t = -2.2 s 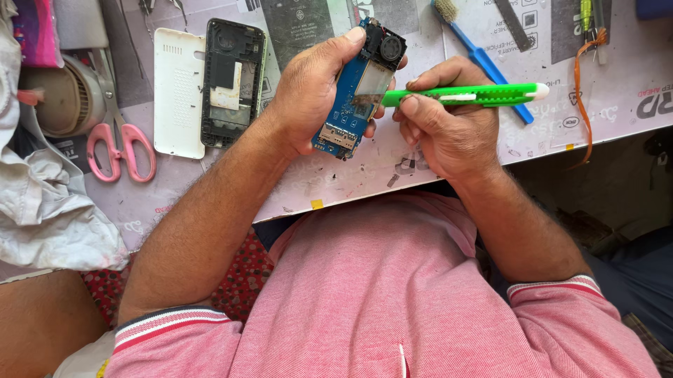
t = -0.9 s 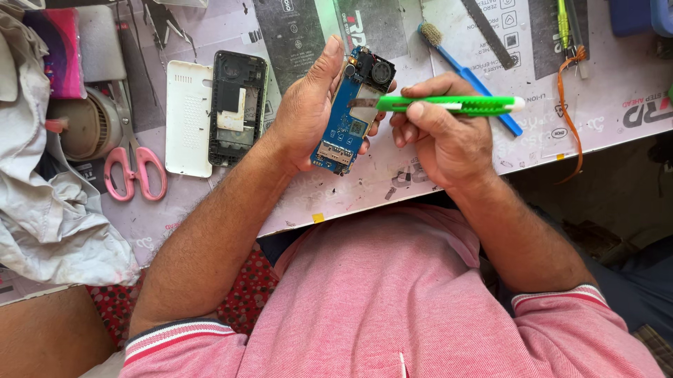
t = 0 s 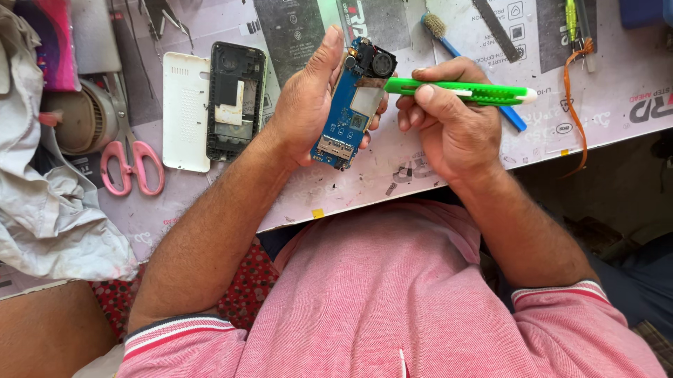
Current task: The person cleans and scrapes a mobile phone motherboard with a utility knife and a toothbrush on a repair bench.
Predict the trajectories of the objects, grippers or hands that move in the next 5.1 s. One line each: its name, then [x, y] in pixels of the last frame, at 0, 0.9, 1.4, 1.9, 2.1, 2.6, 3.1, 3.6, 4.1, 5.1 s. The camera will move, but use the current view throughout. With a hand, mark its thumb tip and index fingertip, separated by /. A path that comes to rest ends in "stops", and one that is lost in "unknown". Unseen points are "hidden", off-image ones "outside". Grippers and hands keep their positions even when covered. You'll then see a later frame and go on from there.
green utility knife: [456, 91] [448, 104] [442, 116] [445, 106] [441, 105] [437, 114] [436, 123] [436, 115] [441, 108] [439, 115]
left hand: [328, 30]/[386, 72] [322, 33]/[382, 74] [340, 42]/[383, 72] [344, 47]/[381, 72] stops
right hand: [422, 97]/[420, 87] [417, 108]/[418, 95] [410, 115]/[409, 100] [407, 115]/[405, 99] [406, 117]/[404, 103] [406, 119]/[404, 107] stops

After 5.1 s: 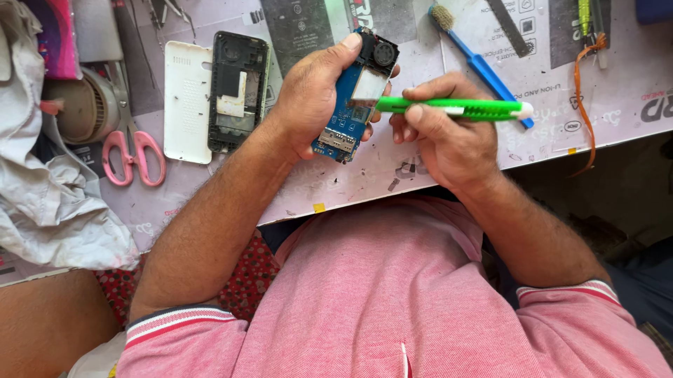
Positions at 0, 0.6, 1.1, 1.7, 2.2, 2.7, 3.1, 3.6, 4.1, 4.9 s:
green utility knife: [450, 108] [444, 115] [444, 121] [450, 118] [449, 124] [450, 119] [452, 110] [446, 105] [439, 119] [446, 106]

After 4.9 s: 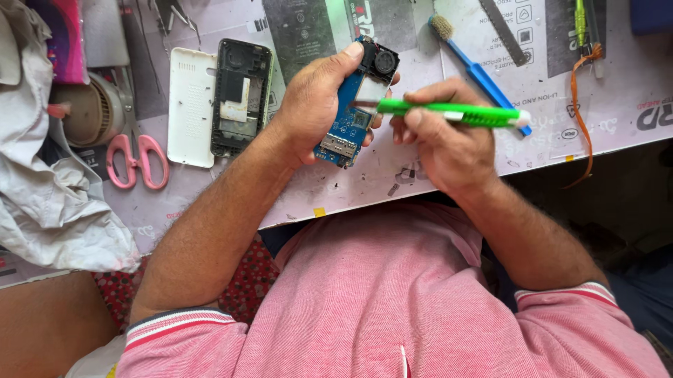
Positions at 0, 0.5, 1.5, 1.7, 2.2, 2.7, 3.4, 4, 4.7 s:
blue phone motherboard: [356, 103] [356, 100] [355, 97] [356, 98] [355, 99] [344, 86] [348, 89] [350, 97] [350, 99]
green utility knife: [449, 112] [449, 125] [452, 122] [449, 124] [451, 126] [471, 84] [421, 88] stops
blue toothbrush: [480, 75] [480, 75] [480, 75] [480, 75] [480, 75] [480, 75] [506, 81] [408, 139] [373, 154]
left hand: [353, 43]/[392, 71] [350, 43]/[390, 73] [348, 41]/[389, 71] [349, 40]/[391, 71] [347, 41]/[389, 71] [330, 26]/[376, 53] [337, 26]/[384, 56] [331, 24]/[391, 59] [336, 22]/[401, 70]
right hand: [414, 116]/[414, 102] [419, 123]/[419, 107] [417, 130]/[418, 116] [415, 129]/[415, 117] [417, 128]/[419, 116] [422, 111]/[430, 122] [484, 70]/[508, 60] [436, 117]/[429, 107] [426, 139]/[399, 133]

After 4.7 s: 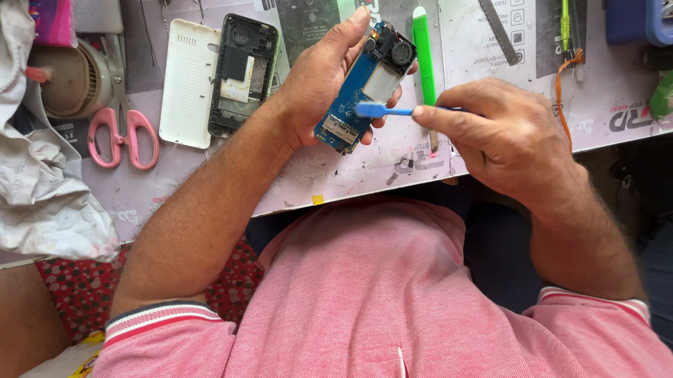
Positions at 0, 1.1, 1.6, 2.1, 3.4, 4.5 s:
blue phone motherboard: [364, 88] [368, 80] [366, 74] [367, 64] [367, 69] [356, 71]
blue toothbrush: [421, 111] [426, 74] [441, 78] [452, 65] [417, 54] [440, 80]
left hand: [357, 10]/[412, 62] outside/[409, 51] outside/[405, 46] outside/[402, 34] outside/[391, 42] outside/[385, 44]
right hand: [441, 124]/[419, 114] [444, 77]/[422, 74] [453, 88]/[438, 74] [458, 85]/[447, 66] [423, 75]/[410, 53] [441, 101]/[425, 92]

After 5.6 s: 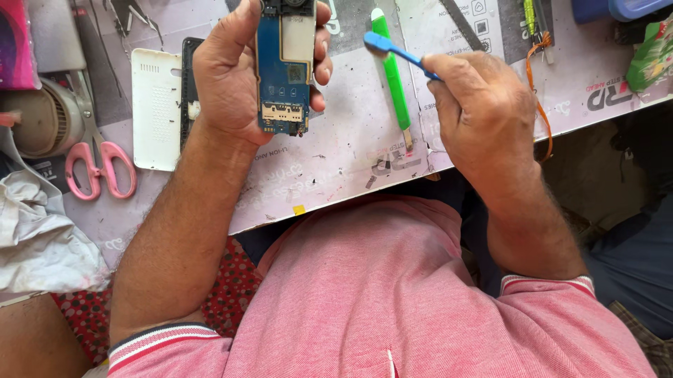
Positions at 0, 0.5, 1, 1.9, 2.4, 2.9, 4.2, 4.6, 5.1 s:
blue phone motherboard: [285, 63] [280, 60] [294, 62] [298, 70] [303, 66] [311, 65] [318, 100] [318, 91] [264, 159]
green utility knife: [392, 75] [392, 75] [392, 75] [392, 75] [392, 75] [436, 44] [400, 38] [429, 48] [359, 115]
blue toothbrush: [423, 65] [445, 48] [441, 68] stops
left hand: outside/[318, 19] outside/[313, 11] [267, 14]/[324, 20] [275, 26]/[332, 28] [271, 14]/[338, 24] [288, 30]/outside [305, 33]/[371, 53] [323, 115]/[304, 44] [282, 150]/[273, 116]
right hand: [434, 83]/[431, 67] [451, 64]/[451, 47] [362, 94]/[360, 75] [341, 104]/[326, 95] [381, 81]/[370, 50] [417, 64]/[422, 39] [360, 71]/[370, 33] [383, 69]/[392, 30] [322, 137]/[329, 104]

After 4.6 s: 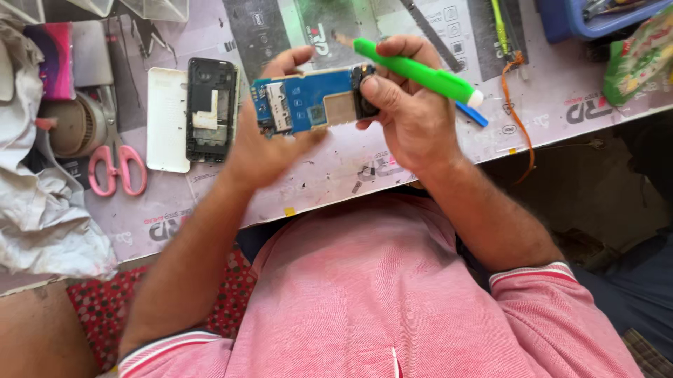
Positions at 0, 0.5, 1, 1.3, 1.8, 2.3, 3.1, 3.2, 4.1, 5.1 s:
blue phone motherboard: [316, 100] [263, 159] [273, 105] [295, 82] [304, 61] [301, 65] stops
green utility knife: [414, 70] [345, 122] [348, 110] [367, 81] [363, 26] [348, 12] [345, 20] [348, 24] [364, 30] [375, 26]
left hand: [319, 123]/[305, 56] [280, 153]/[273, 121] [271, 87]/[298, 79] [303, 69]/[324, 72] [308, 51]/[331, 54] [303, 60]/[326, 61] stops
right hand: [375, 83]/[385, 48] [317, 141]/[325, 111] [363, 149]/[357, 113] [377, 113]/[371, 85] [381, 82]/[356, 77] [387, 72]/[365, 80] [339, 103]/[335, 80] [338, 106]/[336, 82] [334, 103]/[333, 84] [336, 100]/[337, 81]

